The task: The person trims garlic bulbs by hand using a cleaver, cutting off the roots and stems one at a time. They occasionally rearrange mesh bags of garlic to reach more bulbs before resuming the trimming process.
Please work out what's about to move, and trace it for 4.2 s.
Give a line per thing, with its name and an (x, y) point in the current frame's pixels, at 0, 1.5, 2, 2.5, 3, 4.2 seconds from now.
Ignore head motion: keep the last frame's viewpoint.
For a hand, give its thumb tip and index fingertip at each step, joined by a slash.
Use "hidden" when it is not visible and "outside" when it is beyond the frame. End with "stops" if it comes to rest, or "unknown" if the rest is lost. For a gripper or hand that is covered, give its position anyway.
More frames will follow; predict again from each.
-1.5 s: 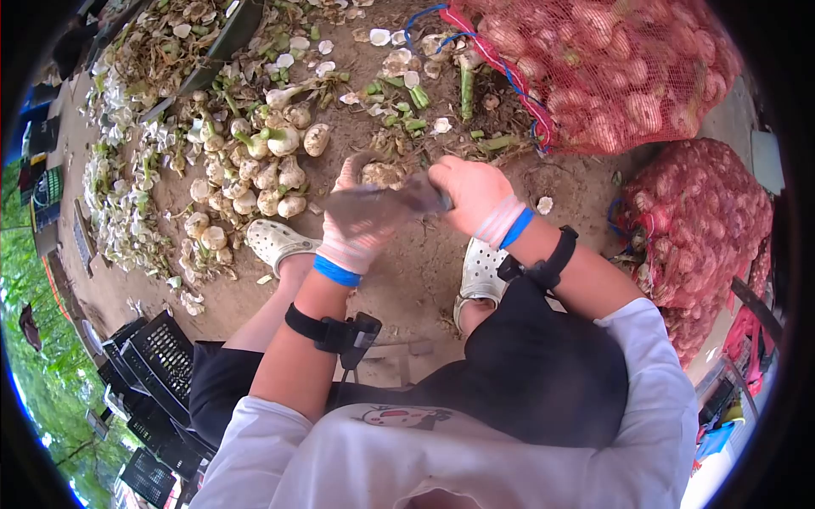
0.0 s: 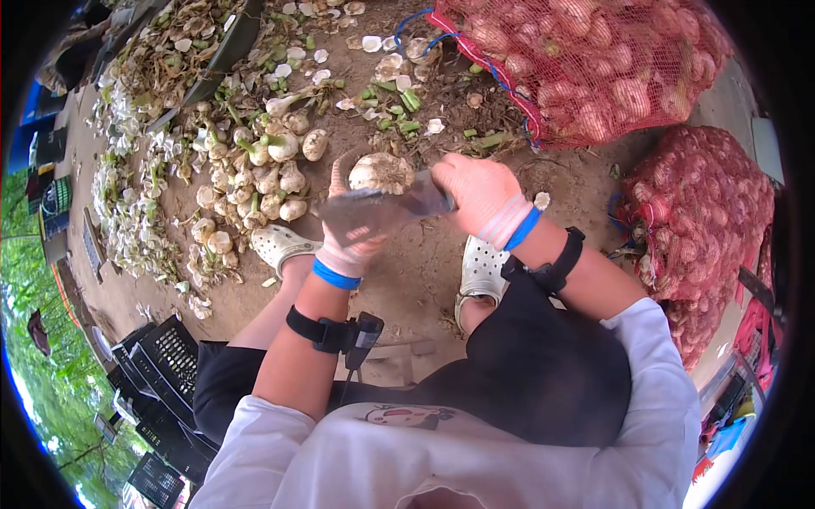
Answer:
steel cleaver: (382, 209) (735, 207) (713, 103) (745, 138) (769, 211) hidden
red mesh bag of garlic: (586, 66) (586, 66) (599, 12) (643, 11) (684, 6) hidden
left hand: (374, 190)/(370, 150) (78, 190)/(73, 155) outside unknown
right hand: (450, 197)/(445, 179) (718, 193)/(711, 189) (703, 89)/(695, 87) (730, 128)/(725, 139) (768, 225)/(759, 234) unknown

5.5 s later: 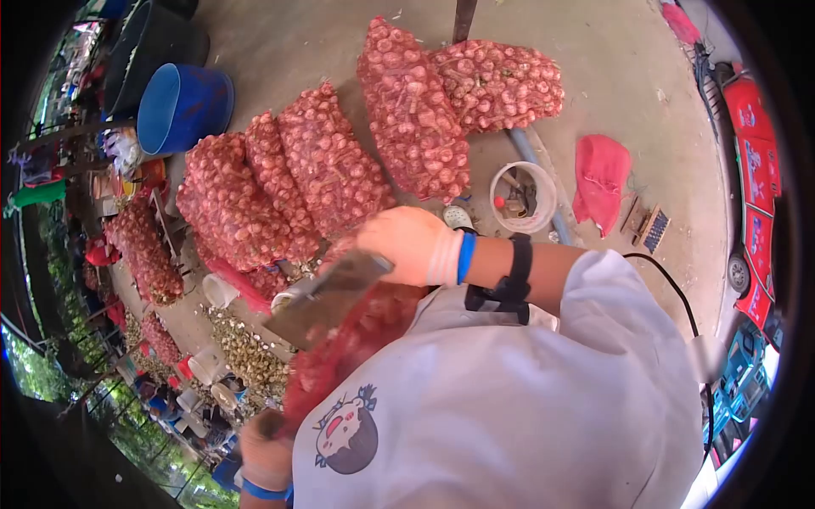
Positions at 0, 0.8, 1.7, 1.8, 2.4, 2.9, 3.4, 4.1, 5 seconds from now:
steel cleaver: (325, 299) (351, 210) (379, 212) (369, 200) (251, 224) (315, 174) (400, 121) (454, 260) (374, 305)
red mesh bag of garlic: (350, 337) (392, 253) (389, 264) (390, 263) (366, 242) (392, 222) (342, 182) (375, 190) (375, 190)
left hand: (305, 422)/(290, 424) (350, 333)/(342, 319) (303, 334)/(306, 329) (304, 354)/(310, 350) (200, 471)/(196, 441) (328, 343)/(327, 334) (230, 355)/(217, 347) (402, 398)/(390, 391) (402, 323)/(395, 319)
right hand: (379, 268)/(373, 253) (367, 249)/(366, 222) (391, 250)/(389, 241) (382, 243)/(381, 235) (303, 287)/(279, 263) (429, 272)/(432, 257) (357, 196)/(349, 207) (450, 291)/(458, 269) (390, 317)/(390, 313)

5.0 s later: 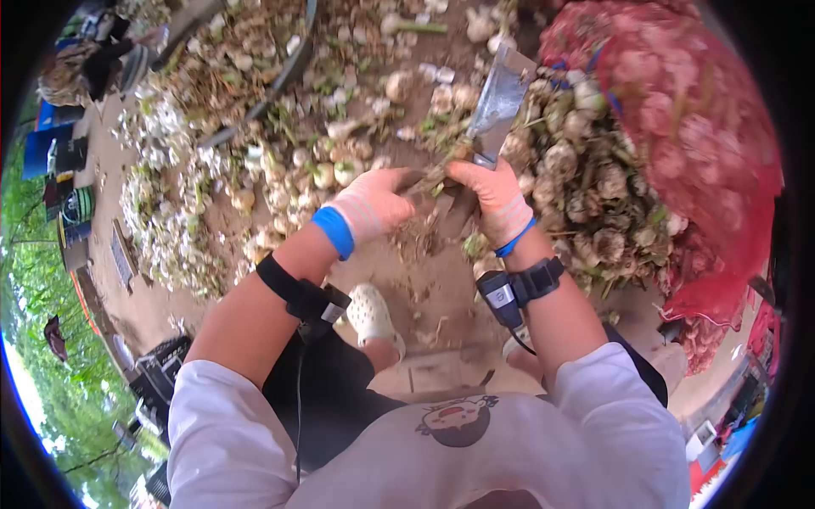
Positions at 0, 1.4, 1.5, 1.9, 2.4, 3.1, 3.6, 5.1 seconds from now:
steel cleaver: (498, 108) (440, 485) (434, 480) (578, 315) (495, 237) (432, 164) (539, 377) (375, 338)
garlic bulb: (433, 176) outside (471, 498) (397, 402) hidden hidden hidden hidden
garlic bulb: hidden hidden hidden hidden hidden hidden (486, 374) (396, 331)
left hand: (422, 212)/(413, 180) outside/(495, 489) (493, 499)/(483, 488) (436, 422)/(392, 370) (258, 367)/(255, 350) (293, 267)/(295, 252) (228, 271)/(222, 244) (423, 370)/(415, 310)
right hand: (452, 167)/(452, 165) (499, 471)/(510, 472) (493, 467)/(505, 468) (552, 339)/(563, 314) (487, 275)/(506, 261) (439, 195)/(448, 188) (488, 386)/(495, 367) (429, 360)/(444, 348)

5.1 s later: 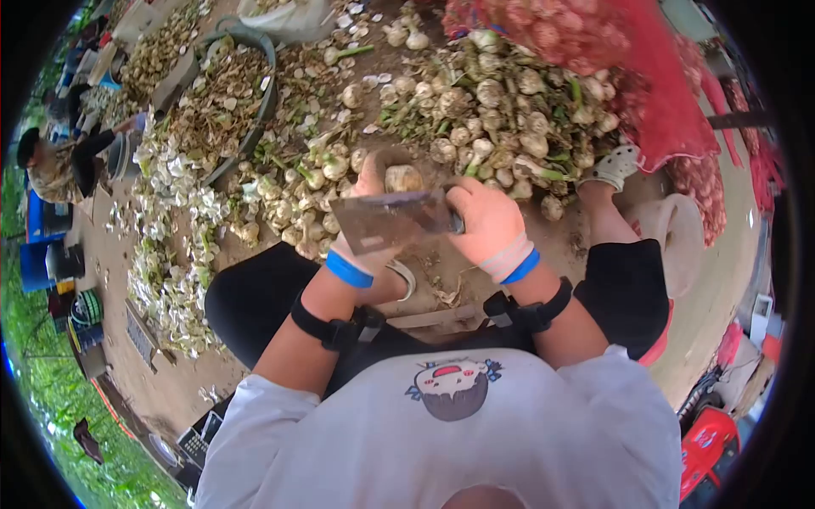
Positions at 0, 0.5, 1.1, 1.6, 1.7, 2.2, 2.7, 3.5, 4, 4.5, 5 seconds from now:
steel cleaver: (392, 219) (455, 186) (429, 217) (449, 170) (433, 187) (431, 187) (424, 165) (405, 190) (471, 186) (454, 189) (435, 157)
garlic bulb: (402, 181) (383, 228) (333, 181) hidden hidden hidden hidden hidden hidden hidden hidden
garlic bulb with green stem: hidden hidden (479, 202) (415, 209) (405, 190) (404, 207) (369, 176) (380, 181) (383, 193) hidden hidden
garlic bulb: hidden hidden (492, 188) (492, 188) (492, 188) (492, 188) (492, 188) (492, 188) (492, 188) (492, 188) (409, 182)
left hand: (438, 206)/(410, 161) (410, 243)/(387, 203) (354, 183)/(333, 164) (427, 205)/(407, 191) (425, 192)/(407, 173) (425, 226)/(411, 180) (385, 179)/(372, 163) (408, 185)/(384, 157) (397, 201)/(376, 165) (328, 198)/(283, 172) (413, 199)/(400, 182)
right hand: (446, 224)/(451, 201) (469, 217)/(478, 204) (434, 237)/(443, 226) (433, 215)/(435, 196) (432, 216)/(435, 191) (459, 211)/(459, 200) (404, 209)/(407, 208) (422, 212)/(430, 199) (464, 199)/(475, 191) (464, 209)/(473, 203) (416, 198)/(419, 199)

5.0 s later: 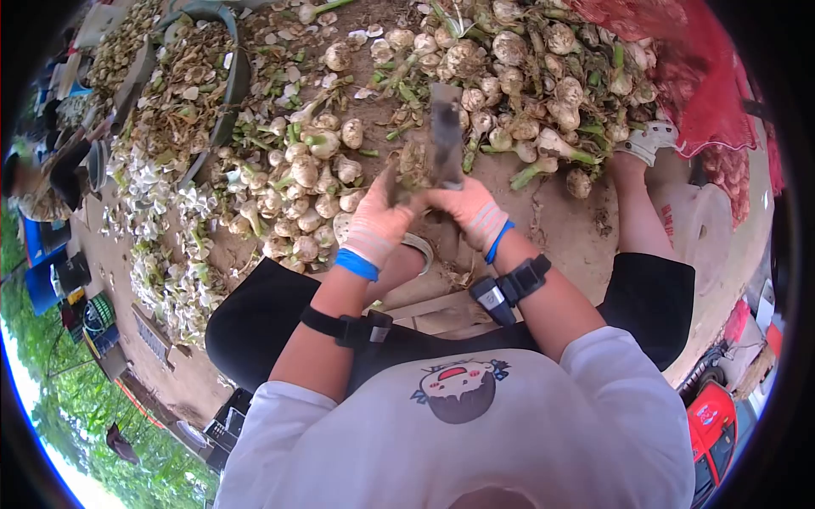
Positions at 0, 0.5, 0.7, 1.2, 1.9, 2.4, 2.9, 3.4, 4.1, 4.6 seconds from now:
steel cleaver: (446, 137) (485, 139) (456, 147) (382, 220) (556, 140) (377, 227) (464, 163) (486, 174) (438, 180) (388, 220)
garlic bulb: (414, 165) (432, 197) (409, 191) (399, 187) hidden hidden hidden hidden hidden hidden
garlic bulb with green stem: (551, 141) (551, 141) (551, 141) (551, 141) (506, 142) (382, 181) (370, 180) (303, 188) hidden hidden
garlic bulb with green stem: (546, 164) (546, 164) (546, 164) (546, 164) (546, 164) (546, 164) (546, 164) (546, 164) (383, 181) (386, 183)
left hand: (420, 194)/(402, 168) (435, 234)/(439, 201) (419, 202)/(413, 170) (430, 220)/(392, 164) (443, 204)/(403, 162) (368, 169)/(392, 149) (398, 206)/(355, 160) (333, 202)/(281, 170) (389, 183)/(394, 163) (348, 183)/(394, 171)
right hand: (424, 195)/(427, 189) (448, 197)/(437, 194) (429, 215)/(433, 197) (432, 221)/(442, 211) (519, 178)/(518, 174) (440, 222)/(438, 206) (467, 197)/(477, 183) (498, 199)/(505, 190) (430, 250)/(434, 229) (444, 219)/(447, 209)

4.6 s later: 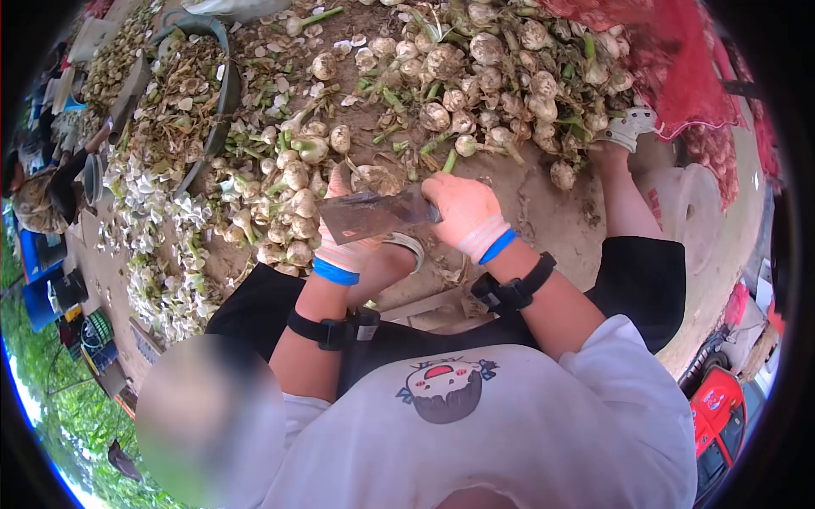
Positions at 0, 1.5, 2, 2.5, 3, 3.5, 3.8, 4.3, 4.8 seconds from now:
steel cleaver: (376, 214) (363, 199) (443, 142) (407, 177) (396, 176) (442, 129) (360, 221) (482, 118) (389, 178)
garlic bulb: (466, 145) (369, 170) (364, 182) hidden hidden hidden hidden hidden hidden
garlic bulb with green stem: hidden hidden (433, 187) (405, 204) (376, 223) (386, 189) (368, 177) hidden hidden
garlic bulb: (499, 139) (499, 139) (499, 139) (499, 139) (499, 139) (499, 139) (499, 139) (497, 138) (355, 168)
left hand: (336, 176)/(379, 163) (395, 194)/(375, 155) (391, 197)/(366, 159) (347, 188)/(301, 162) (387, 195)/(381, 179) (405, 194)/(398, 172) (386, 191)/(363, 154) (357, 216)/(310, 171) (381, 182)/(351, 147)
right hand: (429, 210)/(432, 200) (405, 208)/(410, 187) (436, 186)/(446, 175) (437, 193)/(437, 183) (436, 197)/(439, 185) (411, 198)/(411, 184) (416, 215)/(416, 200) (492, 158)/(503, 151) (409, 203)/(417, 184)

